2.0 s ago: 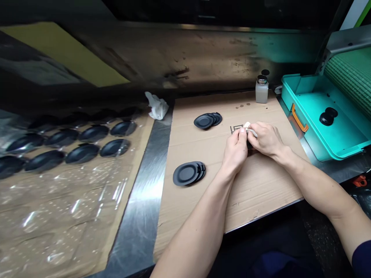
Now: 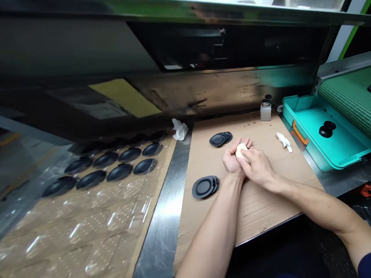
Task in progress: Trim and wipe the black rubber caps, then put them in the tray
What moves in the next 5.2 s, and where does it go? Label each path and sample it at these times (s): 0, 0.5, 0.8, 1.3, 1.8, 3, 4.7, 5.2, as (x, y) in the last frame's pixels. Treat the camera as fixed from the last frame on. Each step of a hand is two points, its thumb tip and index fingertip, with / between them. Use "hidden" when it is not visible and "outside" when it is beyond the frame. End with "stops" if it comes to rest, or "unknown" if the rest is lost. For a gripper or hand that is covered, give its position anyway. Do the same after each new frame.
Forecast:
stack of black rubber caps: (205, 187) (205, 187) (205, 187) (205, 187) (205, 187) (205, 187) (210, 187) (214, 186)
cream half-round sponge: (241, 151) (251, 142) (249, 145) (247, 147) (250, 153) (259, 145) (263, 149) (265, 150)
orange air blow gun: (367, 191) (367, 191) (367, 191) (367, 191) (367, 191) (367, 191) hidden outside
left hand: (234, 145)/(239, 137) (238, 143)/(238, 136) (238, 144)/(236, 136) (239, 143)/(239, 137) (240, 143)/(242, 137) (235, 143)/(238, 138) (217, 178)/(201, 185) (226, 191)/(222, 181)
right hand: (241, 156)/(240, 151) (248, 156)/(246, 153) (251, 157)/(246, 153) (253, 158)/(247, 153) (250, 154)/(246, 151) (259, 146)/(258, 141) (262, 147)/(265, 145) (361, 200)/outside

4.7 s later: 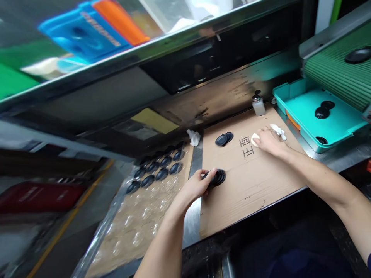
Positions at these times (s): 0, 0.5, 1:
orange air blow gun: hidden (368, 170) outside
left hand: (218, 169)/(209, 176) (228, 180)/(226, 172) (282, 220)/(279, 210)
right hand: (254, 138)/(258, 136) (366, 176)/outside outside

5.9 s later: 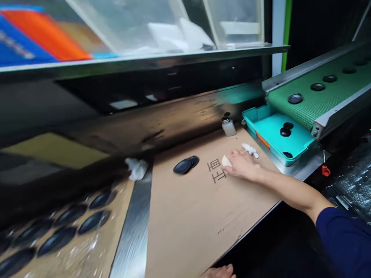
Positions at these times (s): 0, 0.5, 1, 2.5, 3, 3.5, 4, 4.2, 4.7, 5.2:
small white cloth: (250, 150) (250, 150) (250, 150) (250, 150) (250, 150) (250, 150) (250, 150) (250, 150) (237, 143) (218, 162)
cream half-round sponge: (227, 161) hidden hidden (227, 153) (220, 160) (221, 159) (222, 154) (229, 157) (234, 163) (234, 163)
black rubber cap: (296, 99) (296, 99) (261, 121) (215, 164) (214, 163) (217, 163) (216, 163) (209, 164) (210, 168) (221, 170)

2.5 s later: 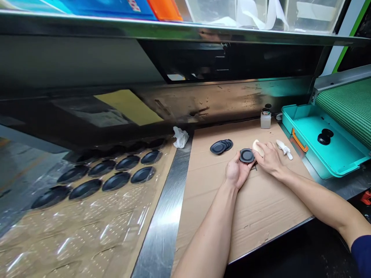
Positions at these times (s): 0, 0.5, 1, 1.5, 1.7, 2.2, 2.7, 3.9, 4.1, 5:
small white cloth: (284, 149) (284, 149) (284, 149) (284, 149) (284, 149) (274, 140) (255, 157) (258, 158) (259, 158) (287, 151)
cream half-round sponge: (258, 148) (251, 152) (252, 152) (253, 147) (259, 152) (263, 159) stops
black rubber cap: (247, 156) (247, 154) (249, 155) (248, 155) (243, 155) (243, 158) (252, 163) (258, 169) (258, 169) (243, 160)
left hand: (240, 151)/(247, 146) (243, 150)/(251, 148) (243, 151)/(250, 149) (242, 151)/(250, 149) (235, 147)/(242, 146) (237, 152)/(249, 147) (245, 151)/(260, 158) (252, 151)/(262, 172) (251, 151)/(262, 172) (235, 155)/(252, 154)
right hand: (254, 152)/(255, 143) (251, 159)/(248, 152) (252, 155)/(250, 149) (253, 152)/(253, 147) (259, 149)/(259, 146) (273, 142)/(271, 144) (256, 156)/(254, 158) (261, 160)/(260, 164) (261, 161)/(261, 166) (262, 154)/(262, 147)

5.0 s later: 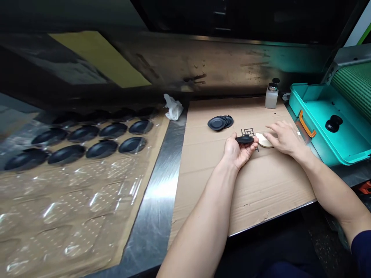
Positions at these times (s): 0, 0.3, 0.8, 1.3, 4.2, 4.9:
cream half-round sponge: (264, 141) (266, 130) (255, 133) (264, 134) hidden (267, 127)
black rubber cap: (245, 140) (245, 139) (250, 140) (247, 138) hidden (212, 177)
black rubber cap: outside outside outside outside (360, 127) (250, 133)
left hand: (236, 134)/(254, 135) (234, 132)/(253, 133) (243, 131)/(254, 130) (238, 130)/(250, 129) (296, 133)/(289, 129) (251, 137)/(240, 129)
right hand: (266, 135)/(266, 129) (264, 136)/(263, 128) (253, 143)/(253, 139) (263, 139)/(265, 136) unknown

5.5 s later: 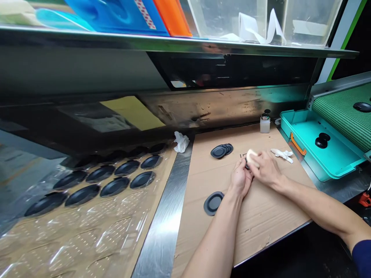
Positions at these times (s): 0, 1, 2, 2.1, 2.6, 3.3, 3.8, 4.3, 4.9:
small white cloth: (283, 155) (251, 159) (254, 157) (252, 158) (272, 136) (266, 113) (249, 157) (250, 159) (256, 157)
cream half-round sponge: (251, 157) hidden hidden hidden (268, 163) (268, 163) hidden hidden hidden
left hand: (245, 158)/(248, 156) (244, 157)/(251, 154) (245, 159)/(253, 156) (246, 158)/(253, 156) (245, 158)/(255, 157) (243, 155)/(254, 155) stops
right hand: (250, 165)/(249, 159) (251, 162)/(251, 160) (253, 162)/(252, 164) (255, 159)/(253, 162) (274, 133)/(271, 135) (269, 113)/(267, 114) (250, 162)/(250, 164) (250, 161)/(249, 163) (251, 166)/(251, 169)

